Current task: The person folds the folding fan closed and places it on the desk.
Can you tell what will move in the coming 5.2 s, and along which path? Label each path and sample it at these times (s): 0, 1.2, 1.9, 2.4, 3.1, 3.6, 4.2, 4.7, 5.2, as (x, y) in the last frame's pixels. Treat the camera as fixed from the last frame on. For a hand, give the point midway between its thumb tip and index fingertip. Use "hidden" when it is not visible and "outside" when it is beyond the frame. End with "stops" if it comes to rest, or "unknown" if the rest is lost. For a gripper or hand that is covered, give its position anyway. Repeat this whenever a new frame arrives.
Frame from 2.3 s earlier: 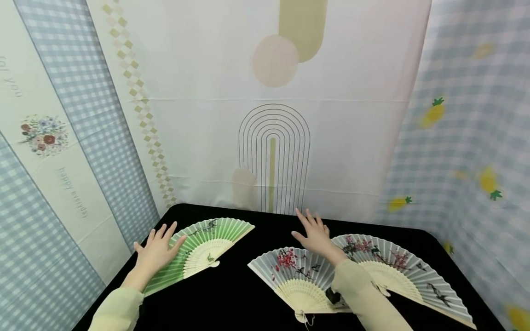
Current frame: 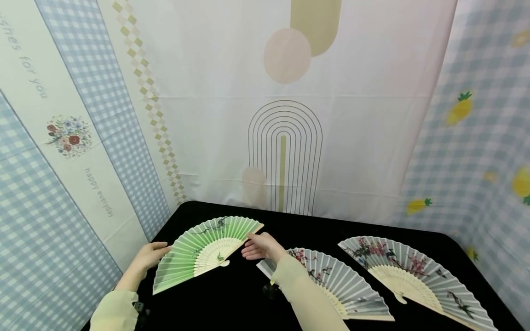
green folding fan: (208, 246) (209, 245) (211, 234) (213, 220) (229, 186) (256, 170) (297, 165) (310, 175) (308, 174)
left hand: (171, 245) (171, 246) (169, 237) (168, 223) (177, 199) (199, 179) (228, 179) (239, 187) (246, 195)
right hand: (248, 239) (241, 241) (247, 232) (248, 220) (264, 196) (290, 182) (335, 186) (347, 202) (346, 205)

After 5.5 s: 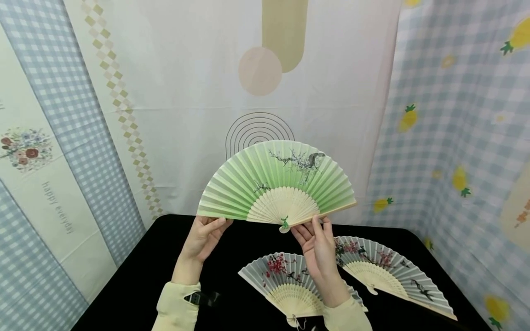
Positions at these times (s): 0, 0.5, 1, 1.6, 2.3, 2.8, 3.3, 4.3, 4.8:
green folding fan: (278, 184) (276, 188) (275, 193) (271, 199) (270, 206) (267, 209) (266, 213) (265, 222) (265, 225)
left hand: (226, 210) (225, 209) (225, 207) (225, 207) (227, 209) (227, 208) (229, 210) (234, 212) (237, 212)
right hand: (317, 213) (313, 217) (310, 220) (304, 223) (300, 225) (296, 228) (292, 230) (286, 238) (284, 239)

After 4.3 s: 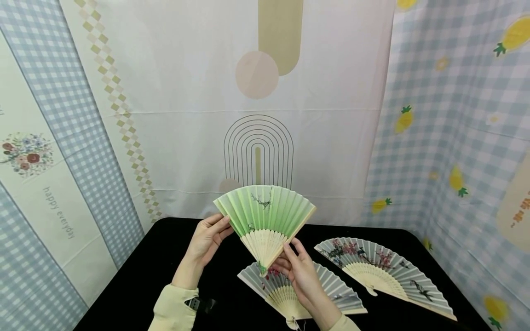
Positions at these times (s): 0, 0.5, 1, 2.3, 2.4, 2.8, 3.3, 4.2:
green folding fan: (264, 223) (264, 227) (264, 229) (263, 233) (263, 233) (261, 235) (261, 236) (262, 241)
left hand: (233, 214) (235, 215) (239, 215) (244, 216) (244, 216) (243, 217) (245, 217) (248, 219)
right hand: (284, 239) (283, 241) (281, 242) (276, 246) (275, 246) (273, 248) (271, 248) (269, 252)

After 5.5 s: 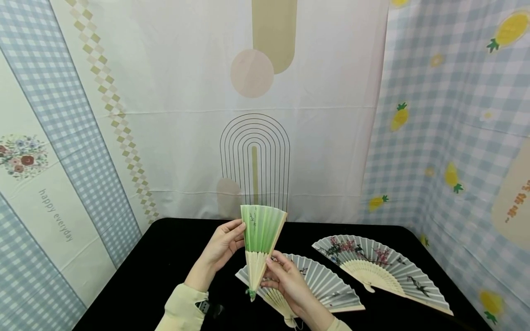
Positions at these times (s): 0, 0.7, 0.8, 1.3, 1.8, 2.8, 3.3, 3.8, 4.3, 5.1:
green folding fan: (260, 245) (260, 246) (259, 244) (259, 240) (257, 242) (254, 244) (254, 245) (252, 246) (240, 237) (205, 229)
left hand: (251, 222) (252, 223) (251, 222) (250, 218) (250, 222) (250, 223) (249, 224) (249, 224) (234, 216) (200, 206)
right hand: (265, 255) (265, 254) (265, 255) (260, 261) (260, 264) (260, 264) (259, 264) (258, 265) (251, 263) (217, 255)

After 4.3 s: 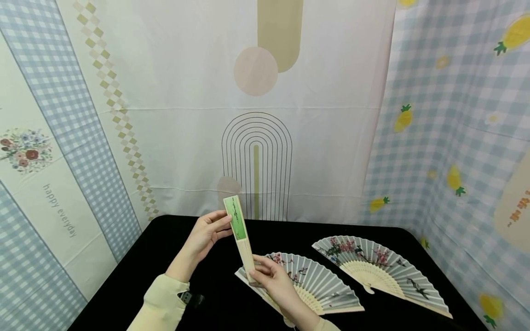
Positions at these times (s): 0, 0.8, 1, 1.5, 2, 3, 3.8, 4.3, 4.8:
green folding fan: (240, 236) (205, 227) (203, 229) (201, 240) (201, 248) (196, 258) (196, 261) stops
left hand: (235, 215) (201, 204) (198, 207) (197, 220) (195, 232) (190, 244) stops
right hand: (251, 262) (217, 254) (214, 255) (211, 262) (212, 268) (206, 278) (205, 284) stops

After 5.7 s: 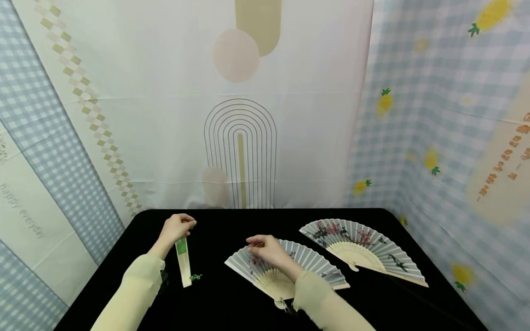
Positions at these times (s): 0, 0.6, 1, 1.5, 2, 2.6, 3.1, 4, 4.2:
left hand: (198, 223) (222, 223) (230, 228) (235, 241) (238, 248) (236, 253) (236, 252) (241, 245) (242, 242)
right hand: (251, 246) (301, 243) (317, 248) (332, 260) (338, 271) (337, 273) (335, 272) (336, 261) (338, 257)

